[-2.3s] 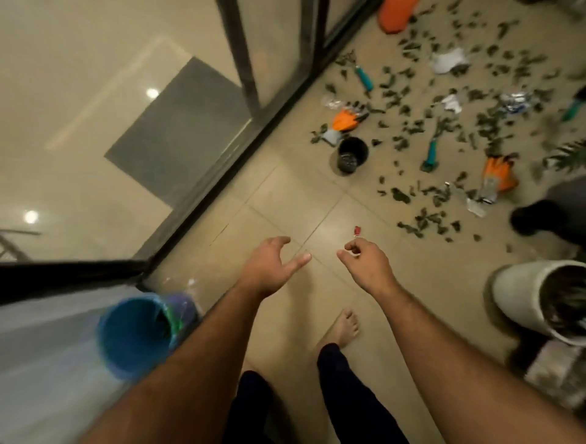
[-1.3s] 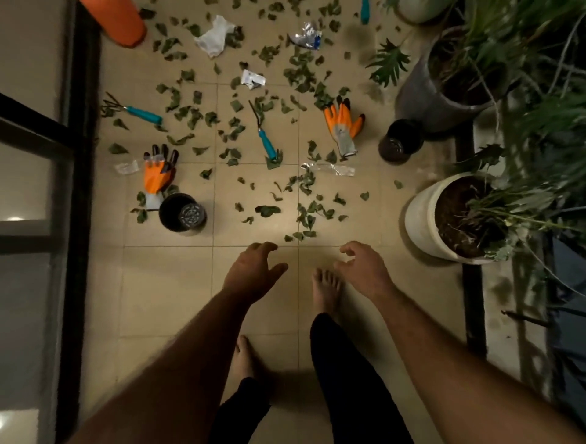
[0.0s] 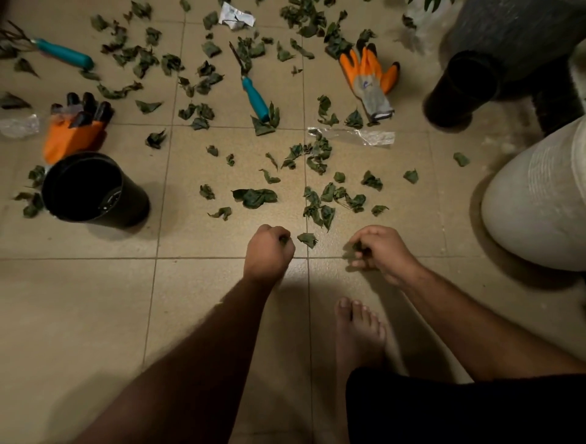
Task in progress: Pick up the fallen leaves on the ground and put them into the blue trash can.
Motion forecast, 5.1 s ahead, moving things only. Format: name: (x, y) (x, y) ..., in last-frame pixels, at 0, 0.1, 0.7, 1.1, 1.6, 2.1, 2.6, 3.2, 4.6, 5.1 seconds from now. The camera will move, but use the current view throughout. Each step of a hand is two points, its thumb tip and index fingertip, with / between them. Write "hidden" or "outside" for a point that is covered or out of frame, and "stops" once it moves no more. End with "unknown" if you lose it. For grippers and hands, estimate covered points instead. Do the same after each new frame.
bunch of dry green leaves: (284, 240) (266, 237) (220, 213) (218, 211) (194, 198) (198, 201) (202, 203) hidden hidden (303, 190)
bunch of dry green leaves: (357, 246) (359, 244) (305, 237) (303, 234) (280, 219) (260, 207) (243, 196) (263, 209) (341, 214) (387, 220)
left hand: (290, 239)/(289, 237) (276, 234)/(279, 239) (225, 215)/(207, 204) (225, 211)/(216, 212) (195, 201)/(198, 194) (209, 187)/(198, 186) (194, 199)/(196, 198) (221, 193)/(226, 194) (287, 188)/(285, 190) (313, 186)/(311, 186)
right hand: (360, 242)/(351, 243) (360, 241)/(354, 238) (296, 241)/(304, 231) (283, 226)/(293, 228) (258, 200)/(264, 214) (264, 215)/(276, 216) (243, 203)/(248, 186) (253, 220)/(268, 201) (335, 216)/(340, 213) (391, 219)/(385, 219)

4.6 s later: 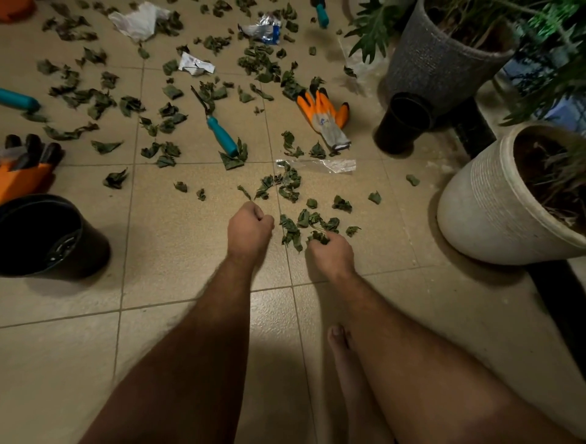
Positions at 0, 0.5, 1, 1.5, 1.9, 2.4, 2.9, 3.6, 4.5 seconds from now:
bunch of dry green leaves: hidden (281, 218) (282, 220) (284, 213) (340, 153) (334, 183) (382, 190) (329, 175) (291, 233)
bunch of dry green leaves: (319, 238) (363, 238) (360, 232) (385, 195) (403, 146) (414, 176) (400, 189) (376, 209) (362, 242)
left hand: (265, 217)/(264, 219) (291, 212)/(288, 213) (294, 213)/(290, 216) (295, 208)/(290, 210) (359, 146)/(344, 152) (348, 178)/(341, 173) (387, 192)/(382, 174) (335, 175)/(338, 161) (299, 232)/(280, 227)
right hand: (314, 240)/(317, 237) (366, 238)/(360, 238) (353, 231)/(358, 236) (377, 203)/(371, 198) (373, 153)/(403, 159) (408, 181)/(420, 171) (398, 184)/(396, 190) (362, 207)/(362, 204) (362, 245)/(352, 240)

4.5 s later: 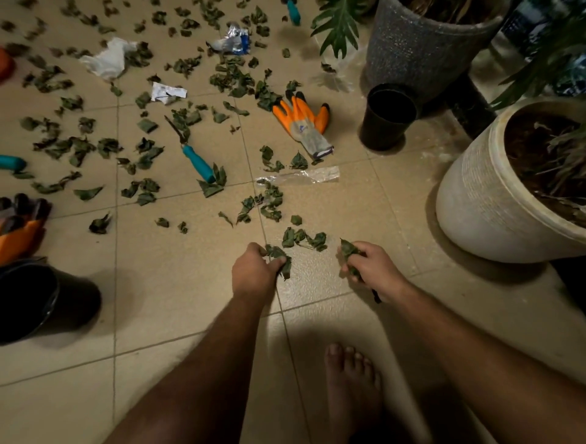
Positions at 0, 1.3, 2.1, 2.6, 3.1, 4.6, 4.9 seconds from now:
bunch of dry green leaves: (276, 256) (247, 257) (263, 276) (290, 238) (270, 241) (252, 253) (181, 333)
bunch of dry green leaves: (351, 256) (339, 233) (331, 238) (348, 232) (334, 241) (294, 237) (261, 276)
left hand: (282, 254)/(263, 250) (263, 265)/(262, 269) (259, 257)/(261, 245) (295, 244)/(289, 230) (268, 232)/(273, 234) (246, 236)/(251, 232) (146, 277)/(171, 301)
right hand: (350, 260)/(339, 256) (321, 232)/(325, 229) (322, 242)/(326, 237) (332, 238)/(338, 237) (320, 248)/(326, 248) (282, 222)/(283, 227) (241, 247)/(239, 247)

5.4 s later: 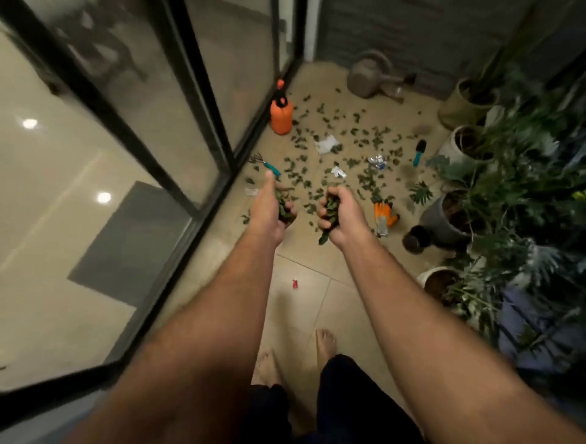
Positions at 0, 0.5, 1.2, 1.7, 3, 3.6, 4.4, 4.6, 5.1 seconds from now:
bunch of dry green leaves: (284, 211) (216, 250) outside outside (112, 439) outside hidden hidden hidden
bunch of dry green leaves: (331, 212) (262, 195) outside outside (113, 425) (98, 435) hidden hidden hidden
left hand: (270, 170)/(285, 185) (192, 219)/(205, 230) outside outside outside outside (202, 322)/(195, 319) (258, 297)/(248, 294) (287, 232)/(276, 229)
right hand: (327, 192)/(326, 196) (246, 155)/(246, 179) outside outside (106, 412)/(112, 417) (98, 409)/(106, 415) (235, 313)/(242, 312) (284, 289)/(288, 288) (306, 237)/(309, 237)

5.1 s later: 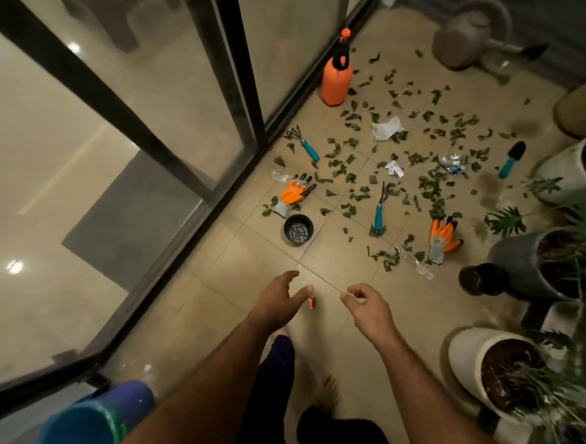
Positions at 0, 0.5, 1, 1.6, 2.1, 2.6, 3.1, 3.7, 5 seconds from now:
handful of curled green leaves: (267, 210) (267, 210) (267, 210) (268, 208) (262, 202) (272, 197) (265, 203) hidden (280, 159)
handful of curled green leaves: (325, 211) (325, 211) (324, 209) (316, 205) (301, 204) (321, 210) (317, 211) hidden (320, 188)
left hand: (313, 285)/(298, 269) (293, 200)/(281, 191) (276, 195)/(271, 185) (276, 213)/(268, 201) (261, 199)/(263, 197) (274, 199)/(272, 194) (266, 204)/(265, 199) (276, 185)/(281, 186) (288, 164)/(278, 153)
right hand: (341, 292)/(345, 290) (324, 213)/(326, 213) (323, 208)/(322, 206) (308, 204)/(307, 208) (293, 207)/(299, 201) (315, 204)/(312, 206) (309, 207)/(307, 202) (313, 189)/(313, 192) (311, 185)/(312, 184)

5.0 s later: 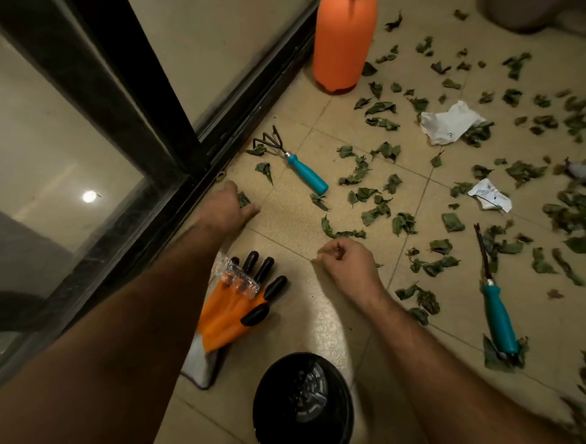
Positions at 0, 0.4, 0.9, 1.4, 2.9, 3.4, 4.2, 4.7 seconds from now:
handful of curled green leaves: (243, 200) (251, 211) (281, 199) hidden hidden (267, 166) (311, 191) (363, 229)
handful of curled green leaves: (337, 254) (340, 229) (338, 252) (363, 257) (371, 243) (361, 264) (389, 286) (431, 297)
left hand: (259, 207)/(236, 186) (257, 209)/(250, 205) (299, 200)/(293, 194) (320, 204)/(315, 206) (264, 157)/(259, 138) (270, 169)/(260, 168) (325, 192)/(318, 192) (369, 236)/(363, 229)
right hand: (320, 252)/(322, 249) (336, 225)/(344, 221) (337, 241)/(336, 247) (362, 232)/(360, 225) (357, 234)/(358, 231) (349, 266)/(358, 263) (378, 265)/(379, 262) (439, 280)/(439, 281)

